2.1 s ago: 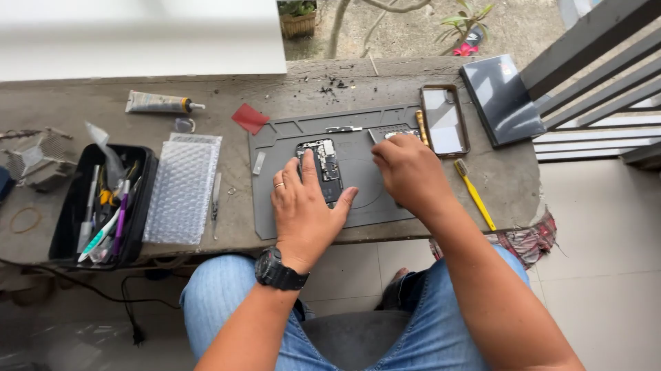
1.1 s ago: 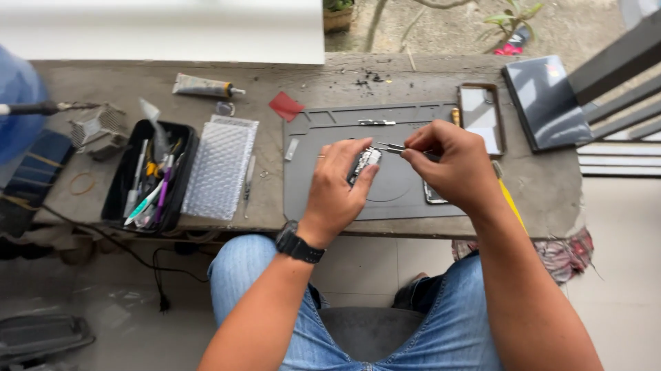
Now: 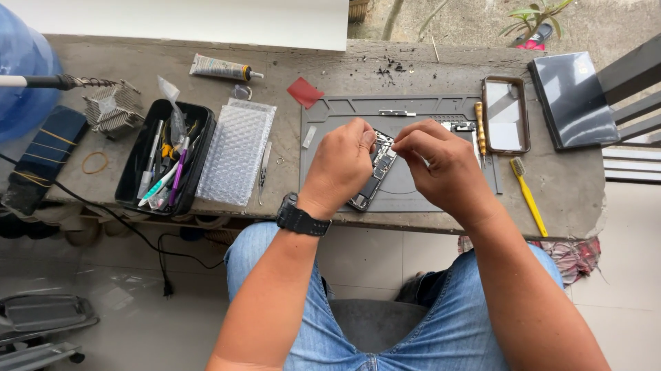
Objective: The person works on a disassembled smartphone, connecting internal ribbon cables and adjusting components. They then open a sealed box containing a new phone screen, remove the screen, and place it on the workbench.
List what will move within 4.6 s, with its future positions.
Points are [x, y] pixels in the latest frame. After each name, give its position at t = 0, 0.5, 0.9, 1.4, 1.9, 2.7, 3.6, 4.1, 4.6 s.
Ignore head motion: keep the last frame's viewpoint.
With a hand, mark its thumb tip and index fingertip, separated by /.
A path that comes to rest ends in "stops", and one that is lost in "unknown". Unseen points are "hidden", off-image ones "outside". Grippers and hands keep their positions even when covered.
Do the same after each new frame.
left hand: [369, 130]/[370, 148] [353, 156]/[345, 151] [362, 176]/[354, 162] stops
right hand: [401, 146]/[396, 153] [392, 146]/[386, 140] [387, 145]/[383, 140] stops

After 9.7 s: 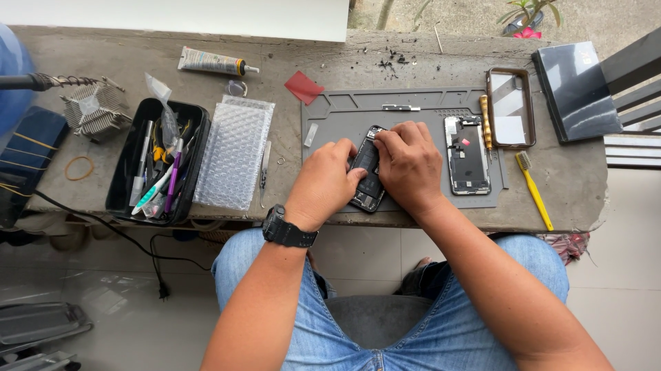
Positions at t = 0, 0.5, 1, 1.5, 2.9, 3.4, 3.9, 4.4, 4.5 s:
metal tweezers: hidden hidden hidden hidden hidden [411, 145] [408, 133] [403, 129] [393, 144]
left hand: [361, 173]/[352, 157] [360, 172]/[352, 157] [360, 172]/[352, 157] [360, 173]/[352, 157] [359, 173]/[351, 158] [369, 150]/[363, 129] [377, 114]/[370, 129] [354, 112]/[340, 95] [355, 162]/[337, 152]
right hand: [378, 139]/[380, 141] [377, 137]/[380, 140] [379, 138]/[382, 139] [378, 137]/[382, 140] [385, 132]/[385, 136] [394, 131]/[392, 132] [407, 123]/[403, 123] [400, 132]/[394, 119] [390, 147]/[386, 138]

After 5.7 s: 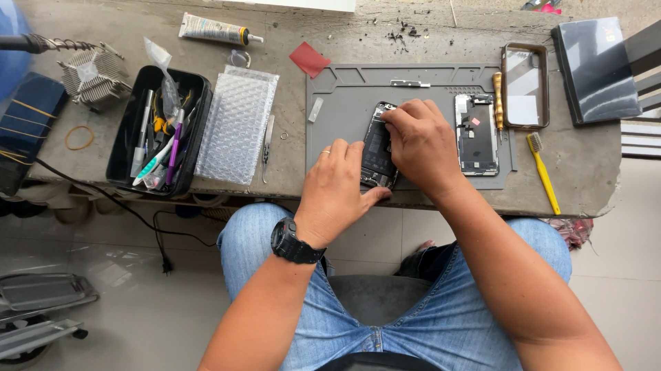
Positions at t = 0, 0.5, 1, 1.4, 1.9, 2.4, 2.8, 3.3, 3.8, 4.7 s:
left hand: [382, 198]/[357, 147] [383, 199]/[358, 149] [382, 198]/[358, 148] [382, 196]/[358, 148] [381, 196]/[358, 148] [380, 197]/[357, 147] [381, 197]/[357, 147] [381, 196]/[357, 146] [381, 196]/[357, 146] [373, 191]/[349, 136]
right hand: [391, 122]/[386, 119] [390, 122]/[383, 122] [387, 125]/[382, 129] [385, 132]/[380, 135] [401, 120]/[395, 121] [390, 120]/[386, 120] [386, 120]/[383, 122] [390, 119]/[386, 120] [388, 119]/[388, 120] [400, 111]/[394, 110]

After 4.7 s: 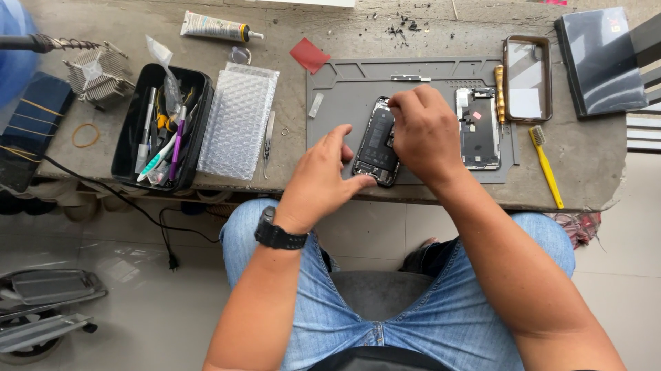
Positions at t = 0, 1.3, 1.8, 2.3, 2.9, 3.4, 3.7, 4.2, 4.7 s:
metal tweezers: hidden [414, 165] [437, 136] [431, 115] [430, 128] [424, 135] [430, 125] [430, 108] [425, 106]
left hand: [373, 185]/[348, 131] [351, 166]/[338, 168] [341, 158]/[337, 169] [388, 174]/[355, 128] [387, 172]/[355, 126] [385, 170]/[355, 123] [384, 169]/[353, 121] [391, 167]/[351, 118] [388, 160]/[350, 111]
right hand: [399, 105]/[394, 104] [417, 169]/[405, 172] [419, 148]/[414, 141] [428, 125]/[418, 105] [429, 135]/[413, 122] [423, 143]/[408, 130] [423, 134]/[416, 118] [425, 119]/[428, 103] [416, 113]/[418, 94]

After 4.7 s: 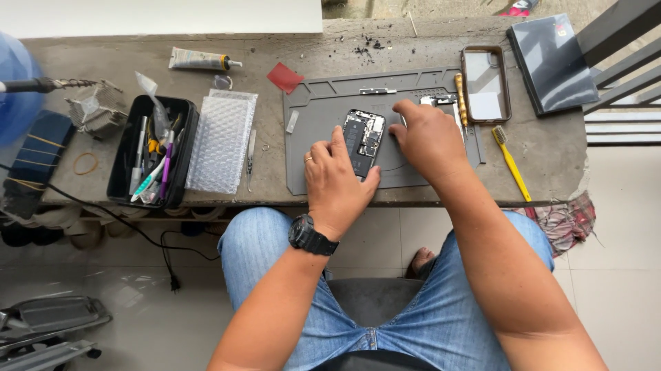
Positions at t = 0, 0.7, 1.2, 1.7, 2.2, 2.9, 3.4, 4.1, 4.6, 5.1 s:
opened smartphone body: [362, 145] [346, 135] [384, 125] [516, 60] [499, 65] [507, 63] [502, 67] stops
metal tweezers: [403, 121] [398, 112] [406, 122] [415, 132] stops
left hand: [374, 172]/[335, 129] [357, 156]/[319, 117] [394, 154]/[355, 109] [436, 139]/[424, 104] [417, 160]/[409, 131] [407, 154]/[397, 128] [409, 159]/[398, 134] [406, 157]/[397, 134] [400, 158]/[398, 150] [395, 152]/[397, 130]
right hand: [397, 127]/[398, 110] [404, 135]/[398, 121] [406, 122]/[396, 119] [533, 49]/[517, 33] [473, 88]/[507, 43] [480, 83]/[521, 35] [470, 90]/[503, 50] [469, 76]/[463, 73] [436, 147]/[430, 147] [424, 120]/[422, 93]

